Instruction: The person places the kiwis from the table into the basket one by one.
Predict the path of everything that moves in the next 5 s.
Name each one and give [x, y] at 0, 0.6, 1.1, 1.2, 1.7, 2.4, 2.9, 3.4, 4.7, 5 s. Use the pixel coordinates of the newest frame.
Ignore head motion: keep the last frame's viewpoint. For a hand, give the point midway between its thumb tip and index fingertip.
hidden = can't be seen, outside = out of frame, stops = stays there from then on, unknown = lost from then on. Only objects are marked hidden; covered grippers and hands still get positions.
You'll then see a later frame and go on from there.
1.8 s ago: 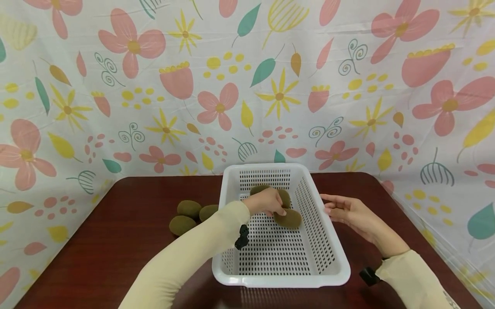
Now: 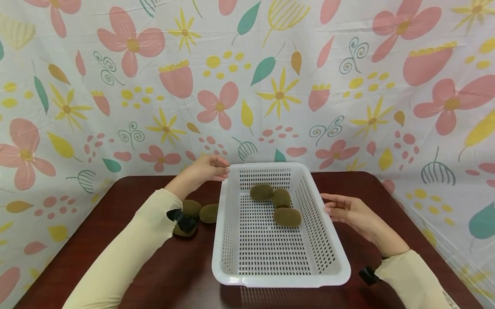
brown kiwi: [190, 209] [190, 209] [190, 209] [190, 209] [190, 208] [189, 210] [189, 211] [188, 207] [202, 180] [209, 174]
left hand: [237, 168] [208, 178] [198, 194] [198, 195] [198, 201] [198, 206] [198, 208] [196, 202] [207, 177] [214, 170]

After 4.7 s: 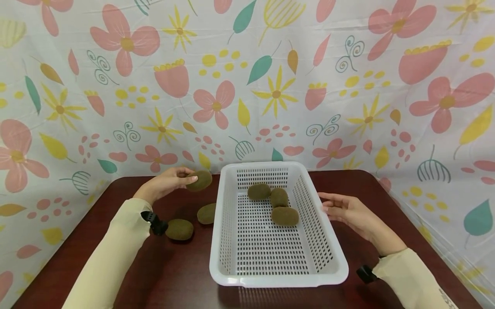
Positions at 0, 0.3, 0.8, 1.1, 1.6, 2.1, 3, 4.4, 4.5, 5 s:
brown kiwi: [199, 180] [205, 174] [223, 165] [235, 162] [251, 171] [256, 187] [258, 204] [258, 208] stops
left hand: [204, 177] [211, 169] [229, 162] [241, 159] [258, 168] [265, 183] [267, 199] [263, 201] [263, 200] [265, 196]

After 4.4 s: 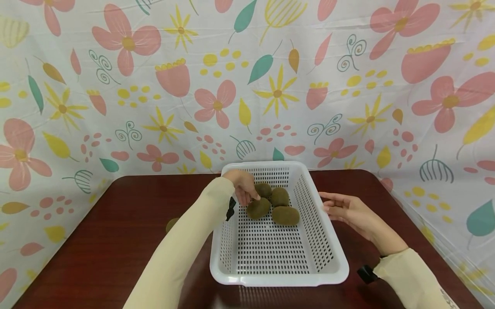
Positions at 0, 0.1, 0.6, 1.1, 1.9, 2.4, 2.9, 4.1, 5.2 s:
brown kiwi: [208, 213] [208, 213] [208, 213] [208, 213] [208, 213] [208, 213] [208, 213] [208, 215] [200, 204]
left hand: [264, 200] [264, 199] [266, 195] [259, 185] [222, 179] [215, 196] [220, 205] [223, 212] [210, 200]

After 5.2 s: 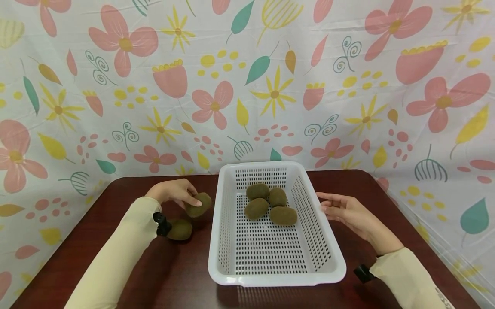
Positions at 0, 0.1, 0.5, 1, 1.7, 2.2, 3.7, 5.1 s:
brown kiwi: [198, 204] [197, 203] [196, 194] [206, 182] [240, 177] [270, 191] [295, 241] [291, 244]
left hand: [208, 200] [207, 199] [206, 191] [214, 178] [251, 174] [281, 189] [305, 239] [296, 233]

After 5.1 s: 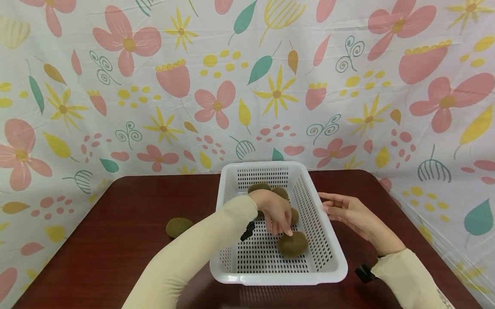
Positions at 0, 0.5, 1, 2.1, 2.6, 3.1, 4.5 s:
left hand: [297, 233] [288, 215] [266, 194] [201, 210] [196, 222] [196, 228] [200, 220]

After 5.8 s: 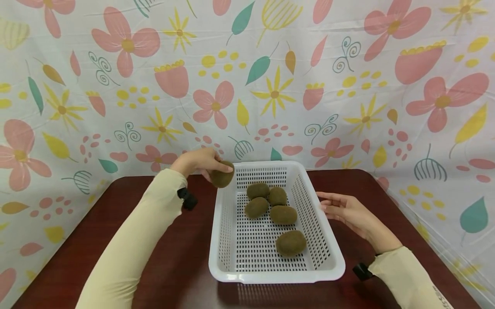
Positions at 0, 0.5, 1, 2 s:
brown kiwi: [222, 173] [239, 180] [243, 191] [243, 201]
left hand: [236, 170] [253, 175] [256, 185] [255, 193]

